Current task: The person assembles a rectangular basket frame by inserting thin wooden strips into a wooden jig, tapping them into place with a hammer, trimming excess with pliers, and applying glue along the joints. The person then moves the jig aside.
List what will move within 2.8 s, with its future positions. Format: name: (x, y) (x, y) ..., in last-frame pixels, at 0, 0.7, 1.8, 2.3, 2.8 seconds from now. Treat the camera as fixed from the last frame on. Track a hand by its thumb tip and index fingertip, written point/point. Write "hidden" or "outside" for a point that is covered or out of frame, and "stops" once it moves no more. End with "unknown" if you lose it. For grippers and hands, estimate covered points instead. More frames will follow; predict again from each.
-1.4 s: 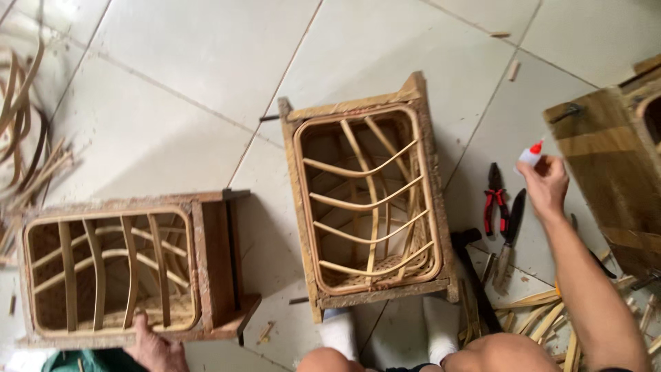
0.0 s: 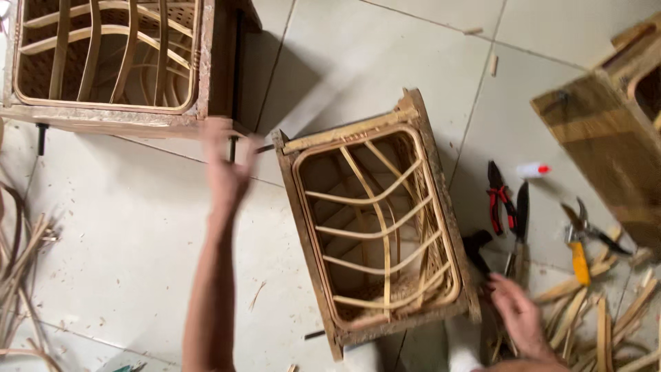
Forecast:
wooden jig with basket frame and thin strips: (374, 225) (380, 224) (200, 287) (208, 265) (208, 265)
left hand: (258, 139)/(218, 114) (297, 173)/(284, 171) (223, 306)/(195, 305) (294, 305)/(267, 289) (299, 315)/(267, 300)
right hand: (492, 286)/(495, 268) (491, 271)/(487, 244) (286, 342)/(273, 289) (574, 112)/(601, 95) (600, 79)/(609, 104)

